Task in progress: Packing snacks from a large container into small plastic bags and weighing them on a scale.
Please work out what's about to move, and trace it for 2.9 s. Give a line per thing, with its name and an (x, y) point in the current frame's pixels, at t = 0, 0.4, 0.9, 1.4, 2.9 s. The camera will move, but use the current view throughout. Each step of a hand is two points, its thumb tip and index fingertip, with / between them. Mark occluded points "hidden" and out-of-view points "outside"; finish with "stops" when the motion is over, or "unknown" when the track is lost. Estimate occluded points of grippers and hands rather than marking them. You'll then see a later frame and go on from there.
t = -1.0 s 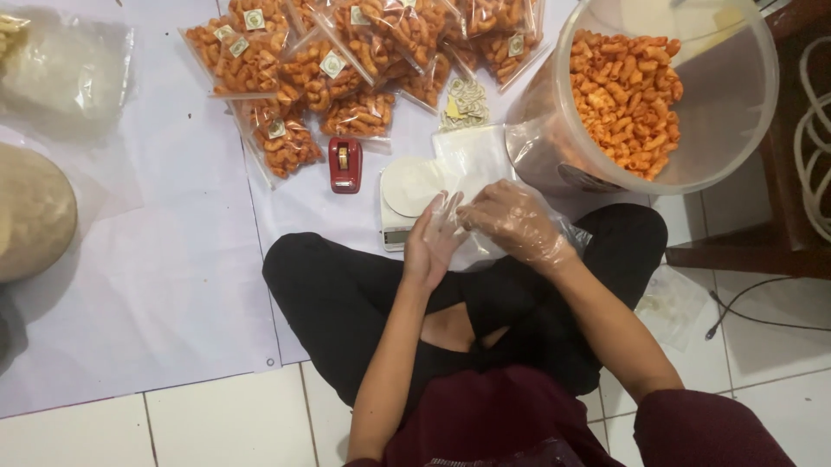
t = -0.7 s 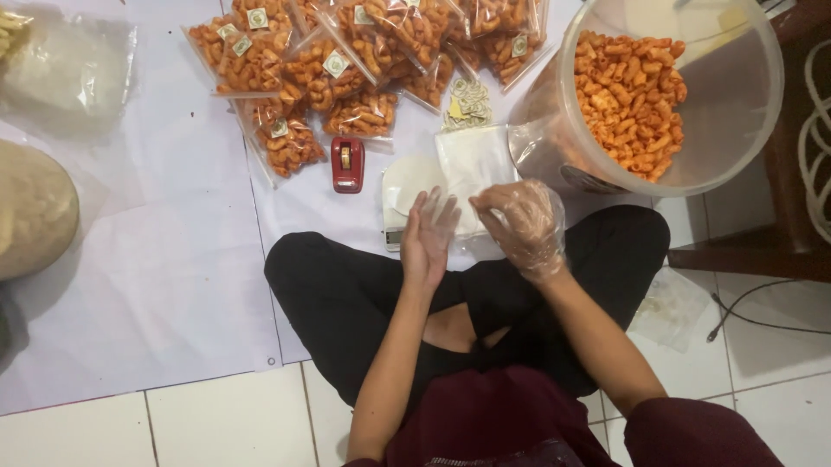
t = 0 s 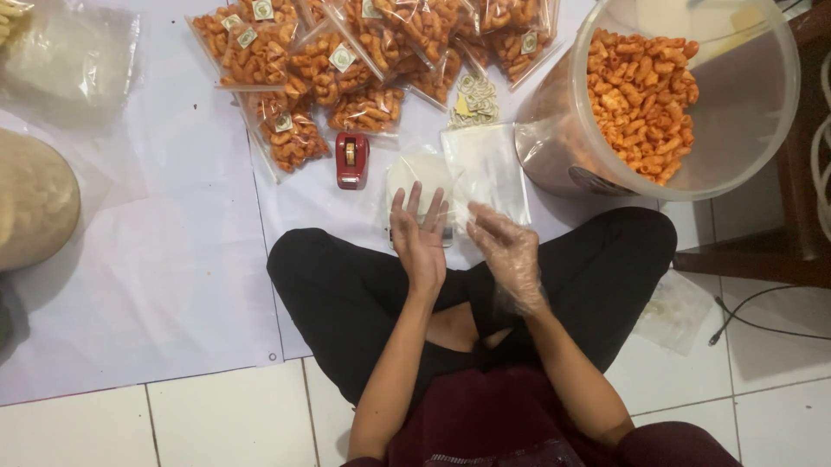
small clear plastic bag: (426, 197) (429, 200) (432, 206) (455, 218) (418, 220)
left hand: (399, 212)/(401, 190) (420, 212)/(411, 193) (447, 214)/(430, 194) (462, 220)/(438, 194) (401, 207)/(432, 191)
right hand: (464, 227)/(472, 206) (450, 240)/(460, 212) (466, 228)/(493, 177) (468, 211)/(478, 158) (619, 129)/(626, 101)

